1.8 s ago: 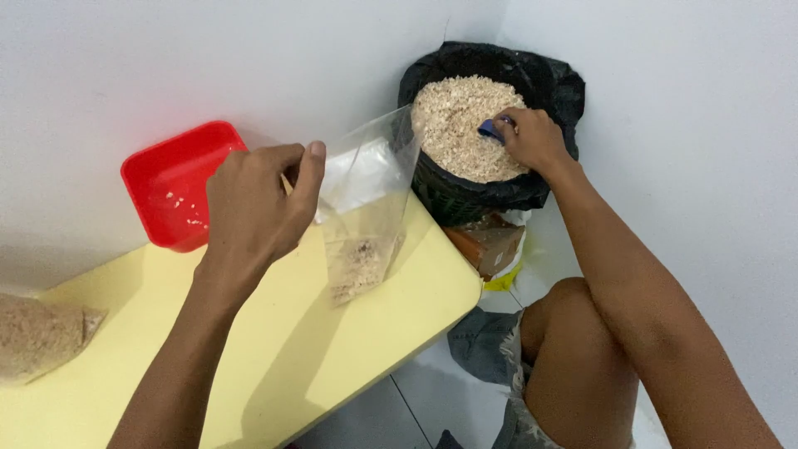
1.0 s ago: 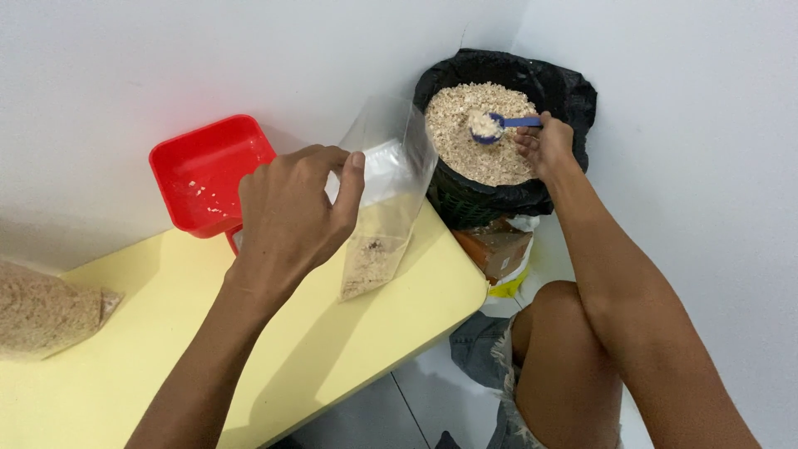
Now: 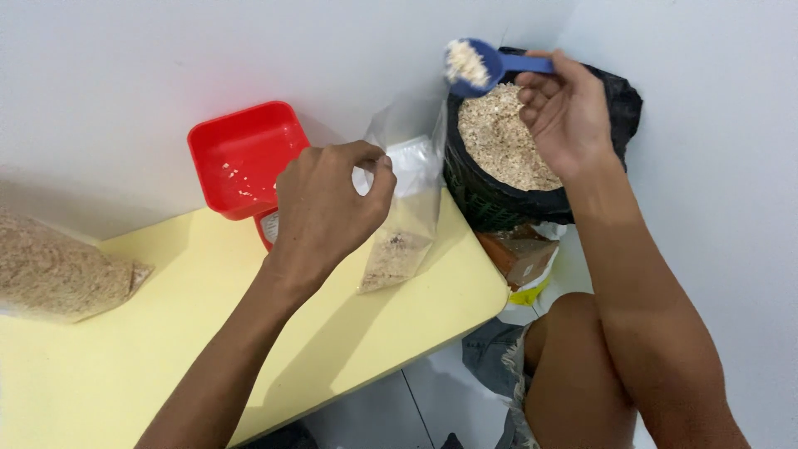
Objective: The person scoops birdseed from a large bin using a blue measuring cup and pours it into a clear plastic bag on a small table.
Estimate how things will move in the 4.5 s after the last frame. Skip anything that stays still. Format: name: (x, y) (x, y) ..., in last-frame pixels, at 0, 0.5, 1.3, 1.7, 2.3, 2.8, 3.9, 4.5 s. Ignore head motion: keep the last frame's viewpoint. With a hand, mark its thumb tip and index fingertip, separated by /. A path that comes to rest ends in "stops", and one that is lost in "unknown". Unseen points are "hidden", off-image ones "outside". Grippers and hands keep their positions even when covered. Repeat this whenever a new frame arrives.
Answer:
blue measuring scoop: (497, 64) (427, 144) (520, 130) (525, 140) (496, 157) stops
clear plastic bag with a little seed: (405, 206) (404, 209) (400, 188) (385, 197) (294, 237) (268, 239) (279, 252) (275, 229)
left hand: (379, 163)/(384, 163) (381, 161)/(380, 159) (354, 154)/(363, 149) (319, 172)/(342, 152) (201, 193)/(250, 189) (212, 199)/(201, 187) (242, 221)/(279, 180) (167, 185)/(186, 183)
right hand: (555, 53)/(528, 57) (444, 105)/(431, 126) (555, 105)/(539, 114) (541, 129)/(559, 132) (369, 185)/(358, 189) (328, 195)/(327, 195) (311, 211)/(298, 221) (336, 131)/(332, 133)

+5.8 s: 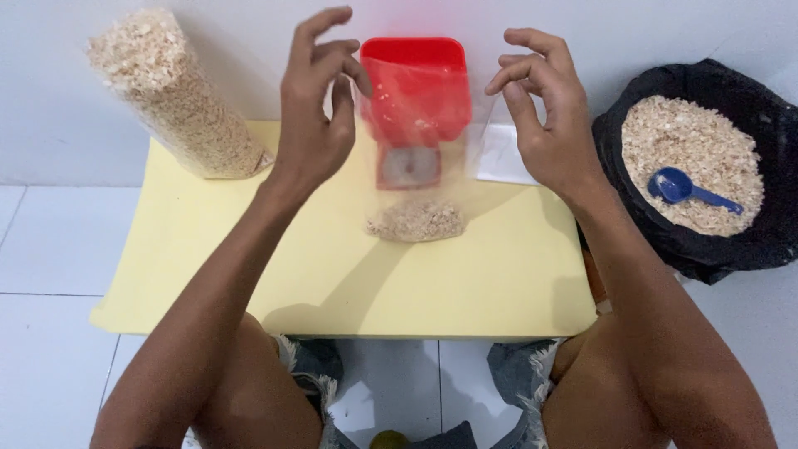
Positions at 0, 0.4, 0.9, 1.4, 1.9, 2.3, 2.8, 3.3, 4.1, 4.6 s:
blue measuring scoop: (690, 191) (690, 191) (690, 191) (690, 191) (690, 191) (690, 191) (690, 191) (690, 191) (679, 193) (699, 159)
left hand: (334, 84)/(364, 80) (361, 89)/(371, 98) (416, 172)/(403, 153) (358, 105)/(362, 126) (373, 98)/(383, 81) (361, 51)/(385, 62) (358, 38)/(395, 61) (351, 37)/(388, 88) (610, 276)/(627, 235) (623, 247)/(667, 179)
right hand: (511, 82)/(491, 93) (492, 86)/(475, 76) (460, 53)/(448, 34) (457, 55)/(446, 34) (434, 116)/(442, 122) (452, 92)/(443, 110) (447, 97)/(440, 113) (465, 94)/(453, 103) (698, 205)/(695, 202) (705, 164)/(711, 149)

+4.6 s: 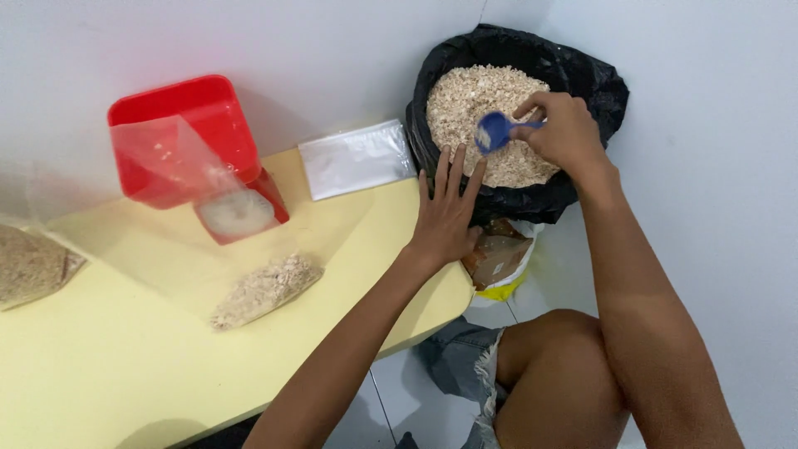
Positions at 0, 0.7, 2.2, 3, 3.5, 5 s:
blue measuring scoop: (509, 128) (532, 127) (544, 102) (453, 41) (160, 123) (451, 32)
clear plastic bag with a little seed: (206, 231) (206, 231) (206, 231) (206, 231) (209, 256) (229, 231)
left hand: (477, 228)/(483, 159) (476, 241)/(488, 163) (475, 239)/(487, 162) (16, 217)/(43, 157) (40, 257)/(89, 194) (90, 226)/(121, 234)
right hand: (514, 132)/(514, 117) (532, 141)/(527, 139) (590, 95)/(570, 103) (512, 42)/(491, 33) (265, 90)/(251, 79) (508, 36)/(493, 21)

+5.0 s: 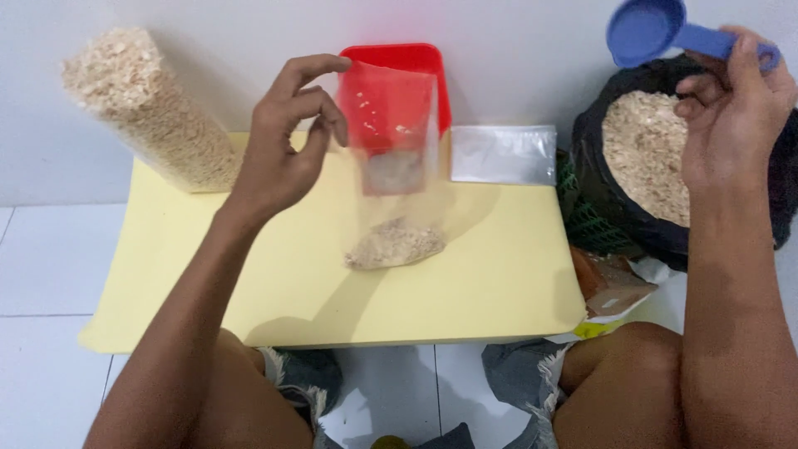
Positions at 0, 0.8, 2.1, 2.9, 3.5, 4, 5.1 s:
blue measuring scoop: (680, 35) (684, 149) (700, 131) (632, 17) (423, 91) (471, 53) (710, 131)
clear plastic bag with a little seed: (393, 172) (394, 168) (394, 168) (394, 168) (398, 178) (402, 173) (407, 157)
left hand: (316, 129)/(341, 142) (603, 241)/(653, 187) (602, 267)/(644, 202) (298, 91)/(345, 42) (333, 103)/(353, 108) (327, 98)/(352, 104) (616, 256)/(673, 193)
right hand: (744, 53)/(723, 35) (704, 132)/(697, 148) (756, 147)/(729, 151) (703, 40)/(669, 23) (460, 70)/(457, 74) (539, 27)/(549, 59) (721, 134)/(717, 128)

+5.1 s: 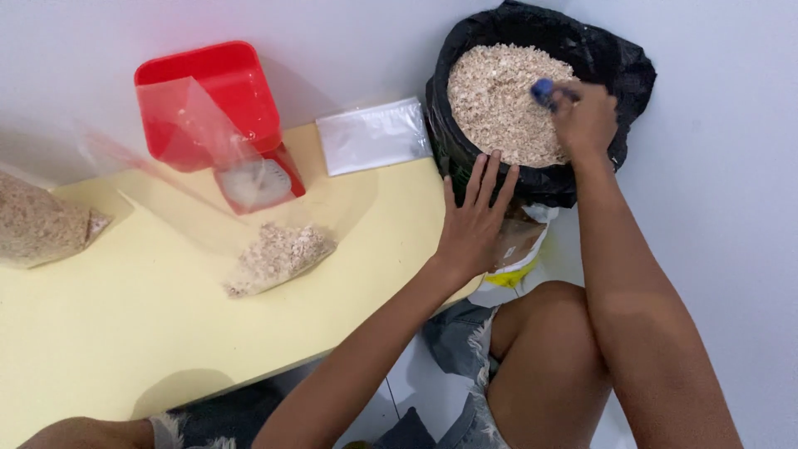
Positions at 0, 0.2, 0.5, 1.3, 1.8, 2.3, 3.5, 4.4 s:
blue measuring scoop: (551, 92) (523, 112) (517, 118) (537, 93) (551, 73) (386, 8) (219, 143) (520, 95)
clear plastic bag with a little seed: (231, 200) (231, 200) (231, 200) (231, 200) (231, 200) (231, 200) (259, 202) (239, 199)
left hand: (494, 233)/(516, 167) (495, 232)/(520, 169) (497, 238)/(521, 171) (497, 241)/(523, 174) (459, 208)/(476, 148) (65, 182)/(101, 131) (56, 198)/(86, 207) (407, 264)/(434, 215)
right hand: (560, 93)/(556, 88) (522, 103)/(520, 105) (544, 94)/(530, 105) (583, 97)/(565, 100) (598, 73)/(578, 73) (453, 15)/outside (238, 102)/(231, 107) (558, 71)/(554, 76)

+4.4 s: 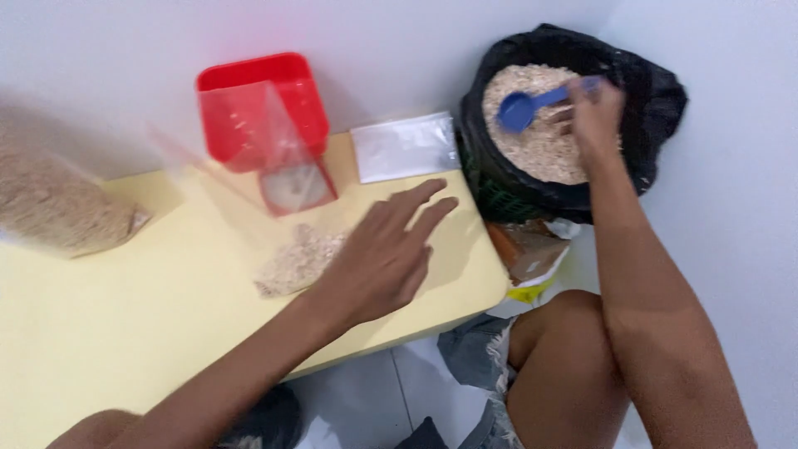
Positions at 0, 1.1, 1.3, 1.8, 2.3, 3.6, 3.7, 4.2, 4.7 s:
blue measuring scoop: (534, 104) (544, 110) (560, 103) (560, 106) (562, 33) (259, 133) (264, 131) (286, 134) (308, 148)
clear plastic bag with a little seed: (262, 200) (262, 200) (262, 200) (262, 200) (262, 200) (315, 191) (315, 191) (304, 172) (302, 173)
left hand: (424, 251)/(452, 205) (501, 231)/(527, 161) (500, 230)/(527, 161) (500, 231)/(527, 162) (374, 146)/(384, 119) (164, 157)/(189, 166) (157, 154)/(185, 165) (138, 144)/(156, 161) (143, 166)/(172, 179)
right hand: (571, 81)/(567, 86) (585, 93)/(562, 102) (606, 99)/(583, 102) (612, 96)/(586, 101) (618, 38)/(597, 37) (278, 98)/(270, 103) (285, 96)/(276, 101) (298, 88)/(296, 93) (330, 112)/(320, 112)

